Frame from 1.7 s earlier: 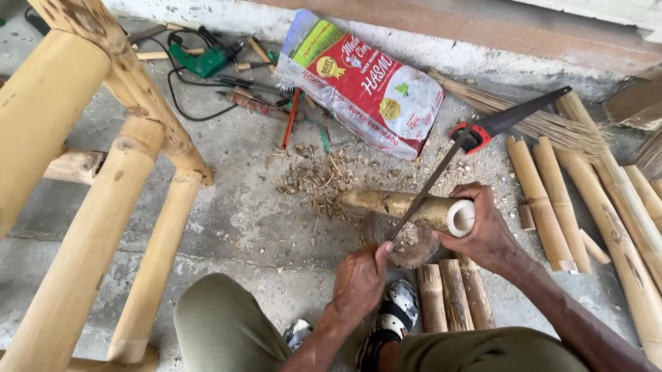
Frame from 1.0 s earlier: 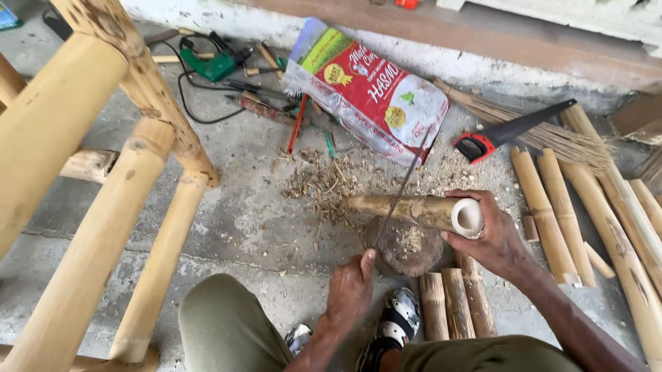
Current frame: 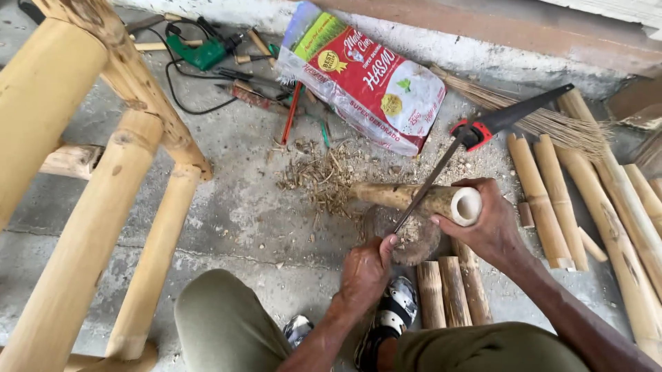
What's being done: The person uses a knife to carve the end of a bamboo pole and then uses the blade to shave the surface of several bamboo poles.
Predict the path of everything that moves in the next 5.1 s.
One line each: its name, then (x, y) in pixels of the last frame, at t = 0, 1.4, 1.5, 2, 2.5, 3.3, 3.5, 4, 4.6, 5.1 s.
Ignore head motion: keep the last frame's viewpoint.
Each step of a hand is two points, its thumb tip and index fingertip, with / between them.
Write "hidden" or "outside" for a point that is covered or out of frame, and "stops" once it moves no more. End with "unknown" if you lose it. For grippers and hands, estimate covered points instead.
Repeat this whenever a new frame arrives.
long dark machete knife: (416, 203) (363, 209) (381, 208) (453, 181) (441, 186) (342, 229) (329, 239) (319, 239) (330, 227) (321, 226)
bamboo pole with carved end: (418, 199) (419, 200) (416, 201) (414, 199) (412, 199) (426, 193) (420, 202) (409, 180) (410, 226) (397, 236)
left hand: (394, 239)/(390, 252) (352, 242)/(351, 256) (367, 242)/(369, 259) (403, 236)/(395, 249) (396, 240)/(389, 254) (338, 248)/(339, 272) (330, 257)/(332, 289) (322, 261)/(326, 293) (336, 257)/(333, 278) (330, 261)/(331, 281)
right hand: (436, 220)/(463, 184) (441, 223)/(464, 184) (439, 226)/(461, 186) (437, 225)/(461, 184) (437, 225)/(460, 185) (460, 206)/(475, 178) (494, 187)/(432, 204) (417, 196)/(402, 180) (422, 215)/(411, 223) (402, 234)/(397, 239)

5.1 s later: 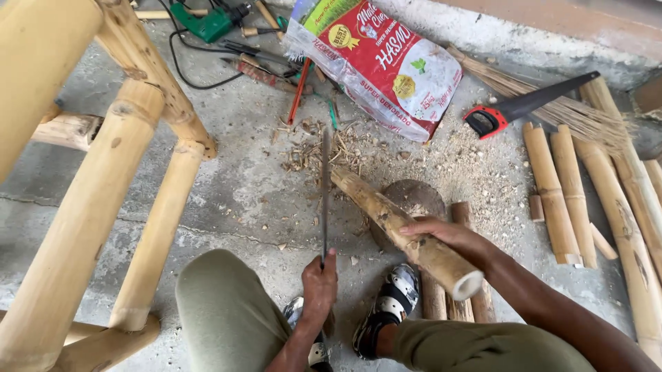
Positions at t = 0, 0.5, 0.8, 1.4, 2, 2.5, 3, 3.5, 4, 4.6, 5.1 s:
long dark machete knife: (325, 215) (325, 247) (344, 240) (405, 218) (406, 207) (391, 212) (422, 215) (422, 224) (455, 228) (397, 211) (434, 224)
bamboo pole with carved end: (404, 229) (526, 132) (547, 172) (544, 226) (552, 232) (544, 250) (536, 256) (534, 259) (543, 253) (545, 259) (548, 254)
left hand: (333, 251)/(333, 272) (332, 264)/(326, 276) (340, 268)/(331, 280) (389, 241)/(377, 259) (393, 238)/(382, 253) (380, 232)/(365, 253) (392, 237)/(379, 254) (393, 246)/(377, 263) (416, 246)/(399, 259) (377, 230)/(366, 251) (400, 245)/(384, 265)
right hand: (410, 227)/(404, 232) (473, 169)/(489, 142) (502, 191)/(523, 162) (632, 228)/(660, 213) (648, 244)/outside (627, 281)/outside (603, 310)/(659, 285) (616, 318)/(655, 291) (602, 297)/(658, 278) (607, 314)/(657, 289) (620, 290)/(661, 276)

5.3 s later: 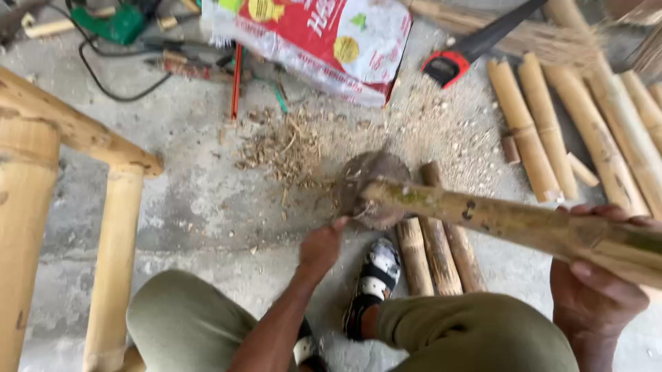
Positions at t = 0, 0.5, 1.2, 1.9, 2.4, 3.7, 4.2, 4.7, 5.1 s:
long dark machete knife: (360, 194) (377, 203) (419, 193) (401, 206) (397, 204) (350, 199) (390, 192) (356, 206) (350, 217)
bamboo pole with carved end: (515, 221) (509, 237) (510, 215) (510, 221) (508, 230) (519, 213) (517, 176) (507, 175) (502, 161)
left hand: (352, 224)/(345, 242) (353, 227)/(342, 247) (380, 231)/(368, 245) (371, 229)/(361, 246) (370, 234)/(356, 245) (330, 228)/(322, 255) (371, 234)/(370, 250) (351, 241)/(343, 254) (340, 248)/(335, 265)
right hand: (576, 268)/(628, 240) (577, 282)/(625, 251) (553, 256)/(607, 221) (555, 246)/(604, 216) (545, 274)/(597, 238) (555, 252)/(589, 219) (547, 177)/(605, 173) (555, 175)/(627, 177) (531, 144)/(607, 141)

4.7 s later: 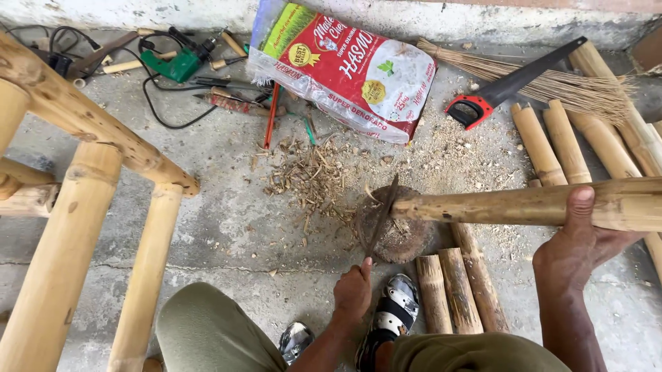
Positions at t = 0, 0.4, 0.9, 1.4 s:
long dark machete knife: (378, 229) (371, 240) (343, 163) (380, 74)
bamboo pole with carved end: (528, 206) (522, 192) (515, 192) (502, 184)
left hand: (371, 263)/(362, 276) (360, 269)/(354, 286) (338, 199)/(324, 192) (365, 117)/(352, 114)
right hand: (575, 208)/(654, 215) (550, 177)/(630, 178) (540, 171)/(587, 166) (551, 160)/(548, 152)

